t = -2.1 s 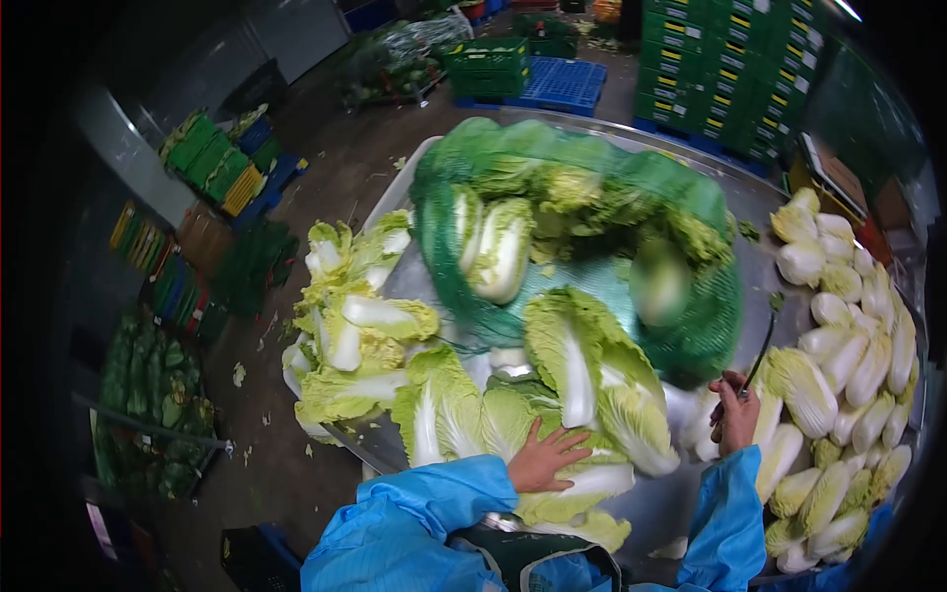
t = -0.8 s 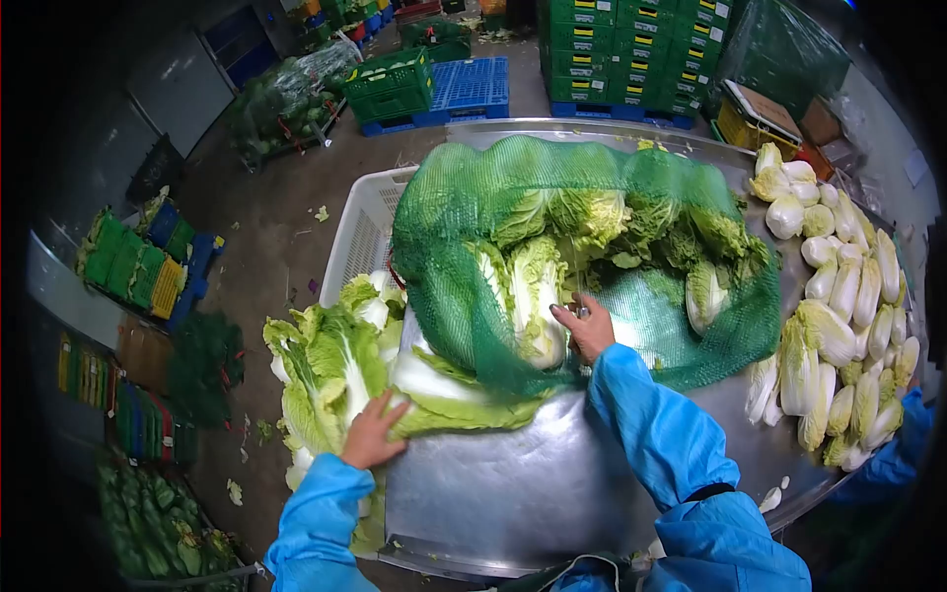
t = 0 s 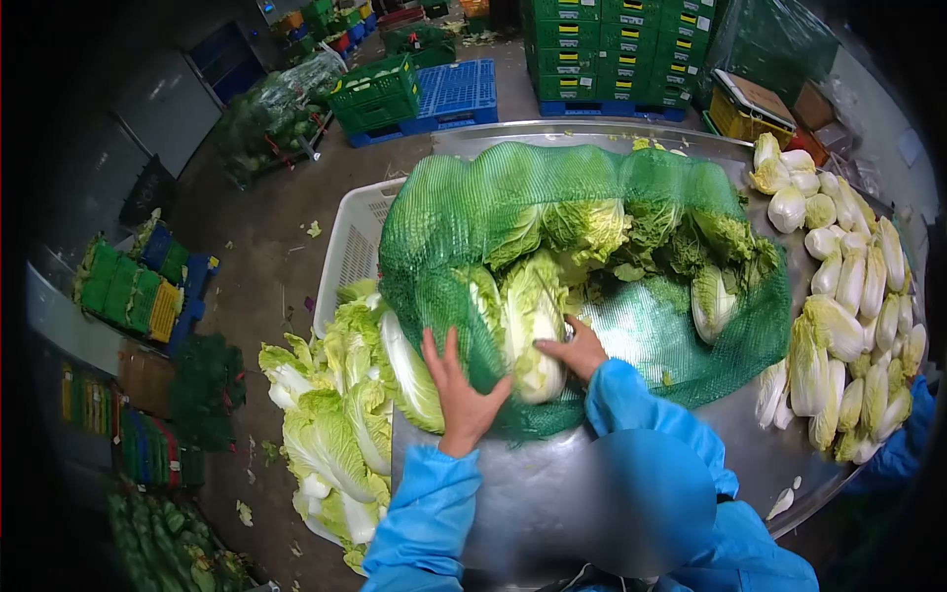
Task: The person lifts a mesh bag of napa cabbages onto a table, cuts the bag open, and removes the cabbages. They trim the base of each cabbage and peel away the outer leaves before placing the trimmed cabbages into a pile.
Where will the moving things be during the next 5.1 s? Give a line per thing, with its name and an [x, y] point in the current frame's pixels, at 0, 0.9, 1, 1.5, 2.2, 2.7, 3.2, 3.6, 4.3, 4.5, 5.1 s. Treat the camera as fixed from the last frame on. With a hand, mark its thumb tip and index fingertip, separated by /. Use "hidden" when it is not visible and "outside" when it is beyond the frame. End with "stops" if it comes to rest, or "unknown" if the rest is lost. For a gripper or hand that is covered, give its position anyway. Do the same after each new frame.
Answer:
curved trimming knife: hidden [683, 375] [707, 407] [672, 495] [709, 501] [669, 500] [667, 490] [706, 472] [685, 480] [685, 485] [672, 484]
napa cabbage: [534, 329] [645, 342] [638, 389] [653, 489] [637, 521] [639, 509] [633, 500] [671, 529] [614, 551] [584, 543] [632, 484]
left hand: [505, 376]/[452, 330] [646, 373]/[606, 326] [613, 426]/[580, 394] [632, 524]/[620, 484] [637, 549]/[639, 484] [636, 539]/[645, 481] [623, 534]/[628, 470] [681, 560]/[644, 495] [598, 576]/[570, 538] [549, 562]/[543, 536] [649, 536]/[603, 503]
right hand: [537, 346]/[564, 317] [664, 386]/[673, 349] [690, 421]/[703, 379] [681, 498]/[693, 472] [709, 532]/[717, 518] [671, 527]/[680, 518] [666, 510]/[667, 496] [706, 527]/[693, 499] [663, 518]/[658, 504] [669, 515]/[666, 504] [666, 495]/[665, 470]

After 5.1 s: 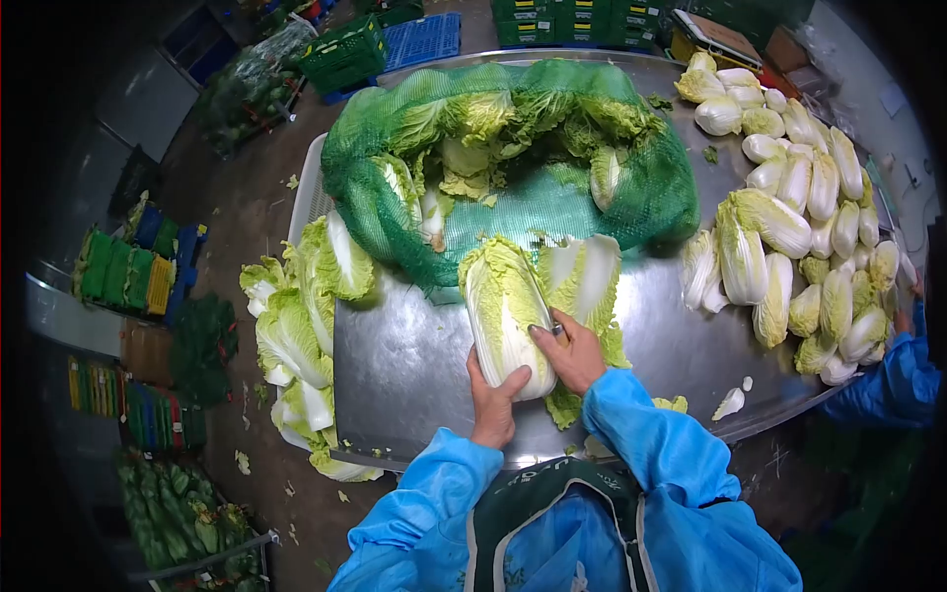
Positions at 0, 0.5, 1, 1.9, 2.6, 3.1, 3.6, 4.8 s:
curved trimming knife: [550, 323] [590, 319] [575, 313] [533, 296] [603, 300] [588, 255] [717, 309] [736, 194]
napa cabbage: [507, 318] [493, 336] [540, 326] [504, 319] [521, 320] [556, 347] [604, 389] [807, 278]
left hand: [525, 371]/[489, 344] [472, 378]/[496, 360] [504, 364]/[498, 334] [517, 366]/[489, 335] [513, 347]/[521, 330] [522, 368]/[545, 355] [575, 400]/[603, 392] [608, 208]/[600, 201]
right hand: [538, 328]/[547, 313] [578, 322]/[586, 313] [588, 316]/[555, 309] [526, 343]/[546, 309] [586, 313]/[591, 314] [591, 298]/[604, 262] [702, 322]/[688, 311] [717, 207]/[709, 202]

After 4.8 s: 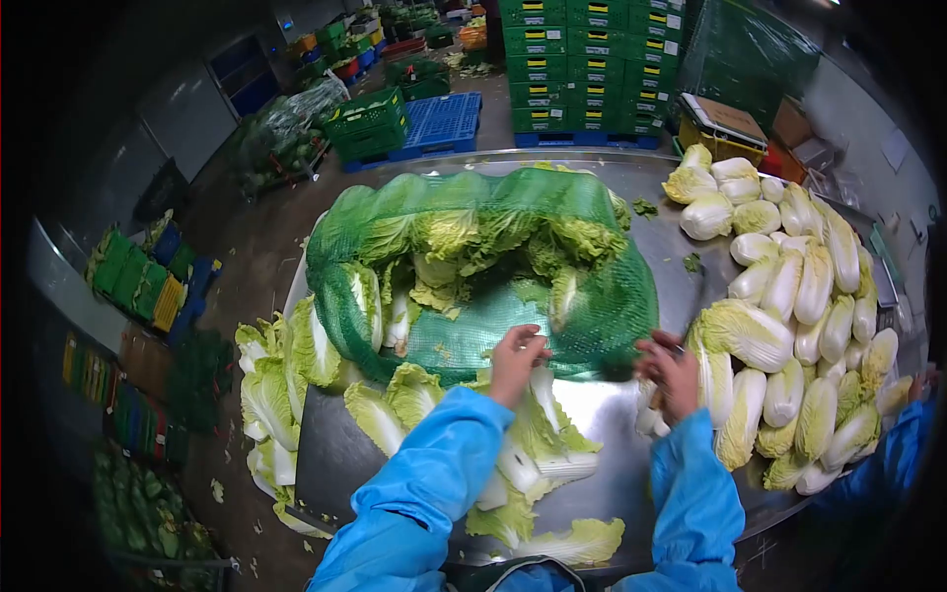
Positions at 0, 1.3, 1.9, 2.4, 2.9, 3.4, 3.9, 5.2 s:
curved trimming knife: [685, 329] [519, 390] [520, 472] [483, 458] [479, 461] [475, 466] [466, 462] [404, 440]
large napa cabbage: [447, 232] [438, 474] [456, 472] [450, 463] [449, 446] [425, 463] [418, 490] [396, 498]
left hand: [546, 340]/[542, 332] [422, 487]/[406, 445] [446, 517]/[433, 459] [425, 502]/[423, 439] [418, 485]/[427, 423] [418, 513]/[389, 437] [388, 492]/[378, 457] [397, 513]/[348, 466]
right hand: [656, 346]/[655, 336] [495, 422]/[502, 402] [520, 499]/[534, 491] [497, 485]/[507, 477] [499, 476]/[506, 465] [474, 485]/[460, 461] [444, 478]/[457, 461] [398, 456]/[407, 430]

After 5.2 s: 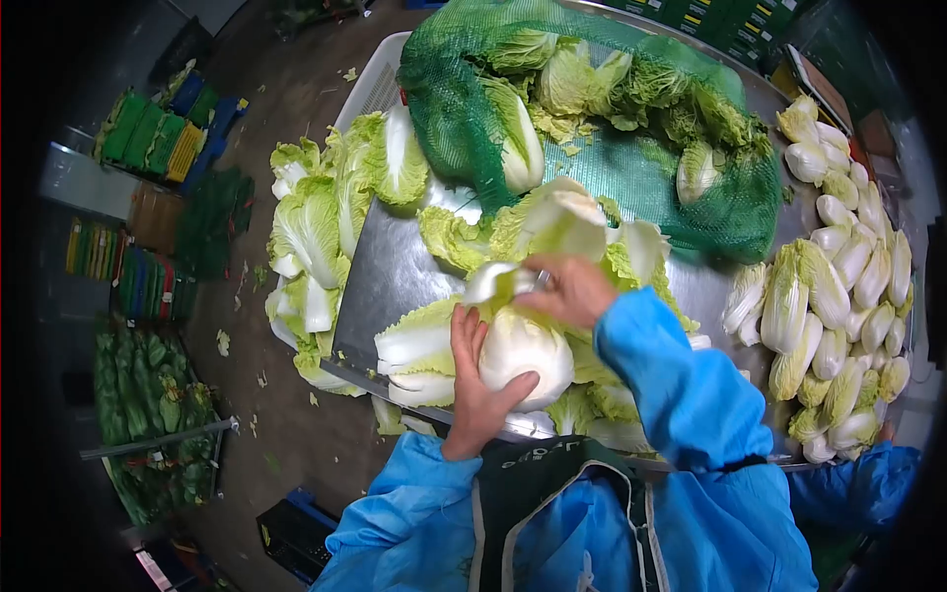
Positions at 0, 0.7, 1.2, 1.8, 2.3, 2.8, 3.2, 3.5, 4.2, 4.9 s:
curved trimming knife: [537, 278] [722, 268] [573, 299] [669, 293] [624, 311] [632, 253] [652, 272] [710, 270] [630, 345] [816, 424]
large napa cabbage: [525, 355] [493, 381] [525, 356] [489, 364] [511, 322] [526, 361] [538, 402] [515, 354] [551, 318] [747, 325]
left hand: [531, 377]/[460, 308] [429, 417]/[470, 377] [530, 390]/[522, 355] [443, 403]/[510, 354] [474, 337]/[514, 320] [535, 364]/[590, 380] [517, 325]/[571, 324] [517, 362]/[568, 366] [548, 375]/[551, 326] [775, 333]/[769, 340]
right hand: [530, 299]/[537, 266] [695, 270]/[692, 274] [562, 341]/[569, 319] [638, 307]/[642, 289] [584, 359]/[581, 354] [626, 303]/[613, 279] [637, 323]/[614, 300] [684, 304]/[686, 287] [617, 344]/[614, 338] [798, 426]/[788, 409]

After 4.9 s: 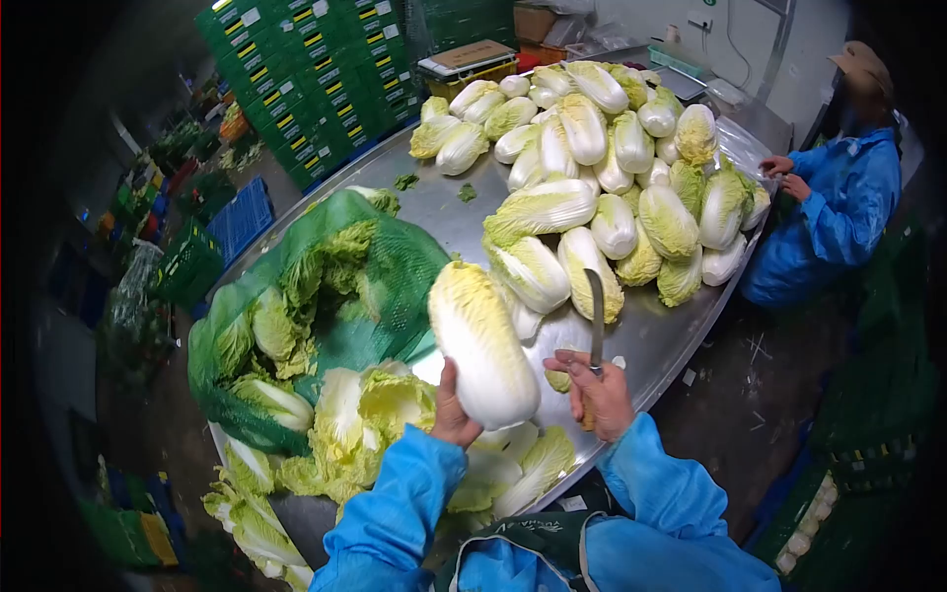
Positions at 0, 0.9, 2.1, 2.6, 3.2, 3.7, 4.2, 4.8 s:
curved trimming knife: [596, 333] [634, 223] [669, 342] [625, 289] [639, 297] [507, 335] [451, 376] [441, 390]
large napa cabbage: [482, 345] [552, 213] [608, 192] stops
pale trimmed napa cabbage: [590, 275] [590, 275] [590, 271] [584, 275] [570, 352] [490, 400] [439, 453] [434, 443]
left hand: [444, 361]/[482, 347] [569, 207]/[525, 200] [611, 282]/[569, 265] [584, 297]/[591, 300] [551, 364]/[554, 349] [475, 412]/[487, 376] [394, 457]/[442, 417] [401, 450]/[424, 415]
right hand: [563, 369]/[553, 363] [620, 227]/[635, 233] [659, 333]/[659, 327] [612, 292]/[623, 280] [618, 322]/[622, 319] [492, 378]/[499, 342] [444, 428]/[442, 402] [431, 441]/[438, 398]

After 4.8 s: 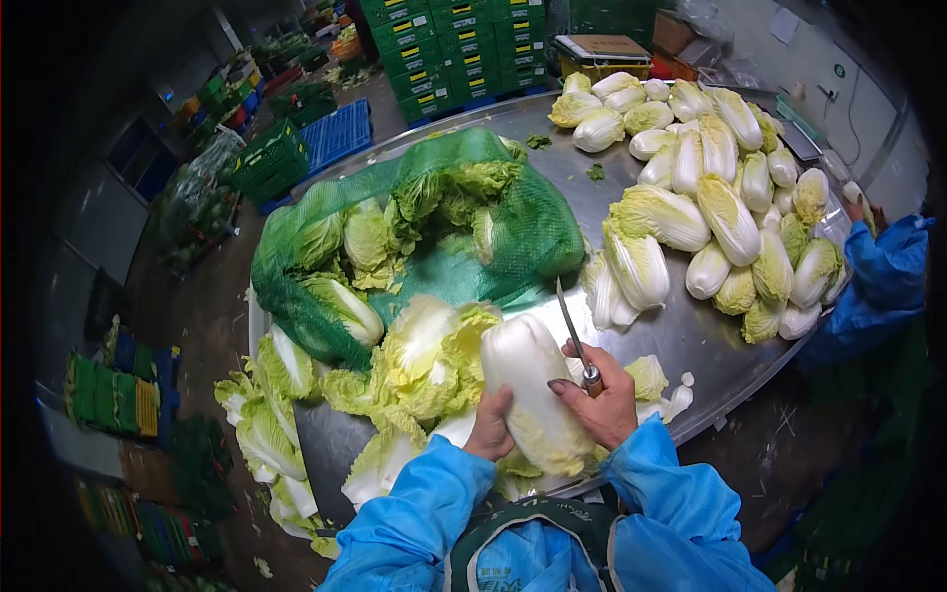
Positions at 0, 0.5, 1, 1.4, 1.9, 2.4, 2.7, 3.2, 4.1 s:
curved trimming knife: [576, 340] [546, 361] [524, 382] [605, 345] [527, 352] [662, 356] [709, 395] [731, 392] [593, 352]
pale trimmed napa cabbage: [536, 394] [527, 394] [527, 396] [484, 423] [509, 457] [526, 413] [670, 274] [778, 210] [724, 219]
heap of loose yellow-green cabbage leaves: [432, 377] [432, 377] [432, 377] [432, 377] [432, 377] [432, 377] [432, 377] [432, 377] [383, 411]
left hand: [507, 391]/[529, 363] [532, 405]/[493, 359] [531, 411]/[485, 363] [435, 404]/[483, 378] [476, 415]/[524, 416] [501, 362]/[559, 365] [667, 227]/[690, 240] [778, 203]/[747, 203] [463, 465]/[461, 430]
right hand: [550, 388]/[566, 348] [542, 396]/[555, 351] [551, 400]/[555, 353] [579, 376]/[592, 317] [548, 375]/[542, 347] [642, 377]/[638, 380] [691, 405]/[681, 413] [716, 400]/[708, 405] [578, 364]/[579, 365]

